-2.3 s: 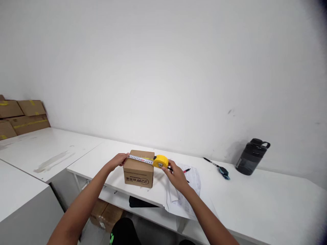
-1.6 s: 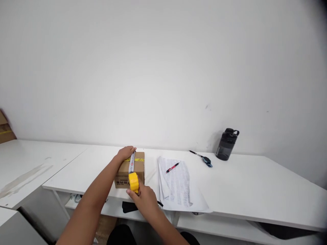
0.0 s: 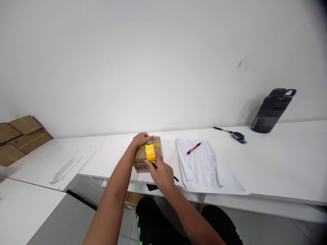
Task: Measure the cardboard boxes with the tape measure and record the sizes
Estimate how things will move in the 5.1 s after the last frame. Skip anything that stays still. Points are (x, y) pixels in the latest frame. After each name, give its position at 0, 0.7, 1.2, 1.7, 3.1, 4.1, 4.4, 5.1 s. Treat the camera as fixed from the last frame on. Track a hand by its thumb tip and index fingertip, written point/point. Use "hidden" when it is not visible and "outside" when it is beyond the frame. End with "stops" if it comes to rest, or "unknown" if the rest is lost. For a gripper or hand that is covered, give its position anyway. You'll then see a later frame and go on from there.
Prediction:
small brown cardboard box: (147, 155) (150, 157) (144, 159) (149, 169) (145, 163) (148, 166) (146, 163) (144, 161)
yellow tape measure: (150, 153) (185, 150) (159, 140) (127, 150) (148, 142) (133, 151) (150, 145) (158, 143)
left hand: (154, 137)/(149, 140) (151, 131)/(150, 140) (121, 147)/(128, 149) (134, 159)/(124, 153) (133, 158)/(129, 152) (132, 159)/(126, 152) stops
right hand: (148, 160)/(155, 150) (190, 154)/(184, 162) (156, 144)/(158, 144) (126, 157)/(128, 148) (147, 148)/(148, 140) (133, 157)/(136, 148) (150, 152)/(152, 144) (159, 150)/(160, 142)

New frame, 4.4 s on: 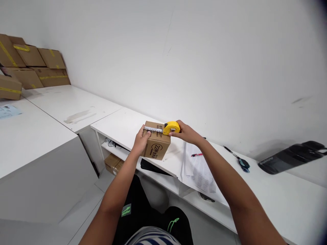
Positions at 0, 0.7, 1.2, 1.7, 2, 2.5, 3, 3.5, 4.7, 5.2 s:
small brown cardboard box: (156, 142) (153, 139) (152, 138) (164, 123) (168, 118) stops
yellow tape measure: (172, 128) (180, 130) (196, 136) (243, 235) outside (220, 170) (209, 150) (197, 134) (215, 170) (215, 171)
red and black pen: (197, 154) (197, 154) (197, 154) (197, 154) (197, 154) (197, 154) (198, 143) (203, 163) (225, 163) (237, 172)
left hand: (150, 131)/(144, 124) (149, 129)/(144, 123) (150, 128)/(142, 120) (165, 115)/(154, 110) (217, 179)/(213, 159) (226, 182)/(226, 169) (212, 147)/(214, 154) (196, 126)/(205, 137) (219, 176)/(219, 177) (218, 179)/(222, 177)
right hand: (170, 134)/(173, 128) (179, 135)/(181, 130) (192, 140)/(200, 134) (251, 240)/(233, 230) outside/(237, 230) (258, 173)/(241, 166) (208, 150)/(207, 147) (212, 165)/(211, 160) (234, 163)/(235, 160) (230, 158)/(224, 161)

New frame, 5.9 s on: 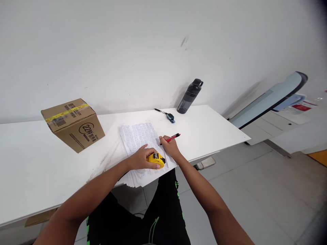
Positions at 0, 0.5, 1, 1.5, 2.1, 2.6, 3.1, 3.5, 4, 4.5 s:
yellow tape measure: (156, 160) (156, 159) (157, 159) (156, 159) (156, 159) (155, 159) (153, 156) (154, 155) (153, 156) (147, 140)
red and black pen: (171, 139) (170, 138) (171, 138) (172, 137) (171, 138) (172, 138) (164, 136) (165, 137) (153, 138) hidden
left hand: (160, 168)/(158, 159) (160, 166)/(157, 155) (160, 165)/(156, 156) (160, 165)/(156, 156) (160, 164)/(155, 157) (159, 161)/(156, 154) (156, 158)/(153, 151) (157, 155)/(154, 149) (155, 153)/(153, 149) (144, 144)/(143, 139)
right hand: (160, 137)/(162, 144) (161, 137)/(162, 144) (162, 137)/(163, 144) (163, 136)/(164, 144) (163, 137)/(165, 144) (164, 133)/(162, 135) (158, 137)/(160, 128) (162, 137)/(162, 128) (160, 138)/(157, 127) (160, 136)/(159, 130)

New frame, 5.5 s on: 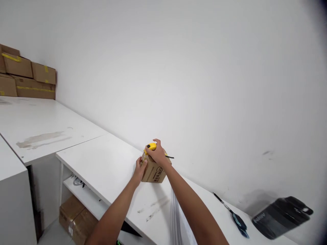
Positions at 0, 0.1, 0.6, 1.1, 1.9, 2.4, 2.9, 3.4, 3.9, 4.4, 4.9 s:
small brown cardboard box: (155, 168) (156, 169) (159, 167) (164, 167) (167, 166) (169, 163) (169, 163) (169, 164) (168, 167) (169, 168) (173, 166)
yellow tape measure: (151, 147) (151, 146) (160, 148) (168, 149) (170, 147) (187, 153) (190, 156) (183, 150) (168, 147) (168, 149) (191, 150)
left hand: (145, 158)/(143, 155) (147, 162)/(144, 155) (156, 175)/(150, 158) (159, 166)/(152, 153) (164, 158)/(161, 149) (165, 157)/(162, 149) (162, 158)/(161, 149) (162, 158)/(161, 150) (163, 165)/(158, 152) (165, 167)/(158, 153) (168, 166)/(165, 156)
right hand: (147, 148)/(153, 140) (148, 148)/(154, 141) (155, 150)/(162, 140) (164, 150)/(170, 145) (167, 149)/(174, 145) (183, 155)/(189, 152) (185, 156)/(192, 153) (177, 151)/(184, 146) (165, 148)/(169, 146) (166, 151)/(170, 144) (190, 149)/(196, 145)

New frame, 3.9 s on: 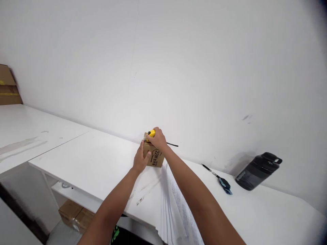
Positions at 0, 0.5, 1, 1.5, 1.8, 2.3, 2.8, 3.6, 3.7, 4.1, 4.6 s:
small brown cardboard box: (154, 153) (155, 154) (159, 151) (160, 161) (159, 163) (161, 164) (154, 165) (154, 163) (153, 163) (153, 162) (163, 160)
yellow tape measure: (151, 134) (151, 135) (173, 132) (165, 133) (154, 139) (160, 143) (159, 148) (181, 156) (183, 157) (182, 158) (161, 191)
left hand: (149, 153)/(142, 141) (151, 154)/(142, 142) (152, 152)/(149, 143) (138, 142)/(144, 152) (143, 141)/(153, 143) (152, 147)/(154, 142) (149, 145)/(153, 146) (149, 147)/(148, 145) (149, 147)/(149, 147) (147, 147)/(150, 148) (151, 179)/(152, 177)
right hand: (147, 135)/(152, 132) (149, 138)/(152, 130) (171, 131)/(178, 126) (166, 135)/(171, 127) (156, 143)/(156, 129) (158, 147)/(155, 137) (160, 153)/(159, 142) (181, 161)/(180, 149) (183, 162)/(182, 150) (183, 163)/(183, 150) (172, 192)/(165, 186)

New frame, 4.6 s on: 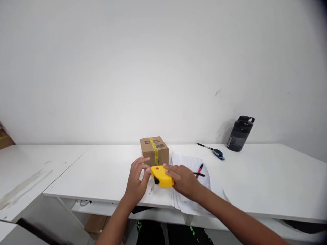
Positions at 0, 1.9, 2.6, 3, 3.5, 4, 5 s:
small brown cardboard box: (155, 152) (149, 176) (147, 169) (148, 172) (148, 154) (149, 148) (149, 148)
yellow tape measure: (162, 176) (134, 160) (171, 155) (132, 157) (161, 174) (191, 205) (251, 234)
left hand: (149, 169)/(150, 168) (137, 168)/(129, 158) (135, 166)/(130, 157) (134, 164)/(128, 158) (141, 152)/(129, 149) (203, 215)/(202, 212) outside/(251, 231)
right hand: (171, 174)/(164, 172) (136, 165)/(131, 155) (175, 161)/(168, 152) (133, 164)/(129, 153) (161, 185)/(161, 165) (218, 215)/(195, 191) (233, 208)/(241, 189)

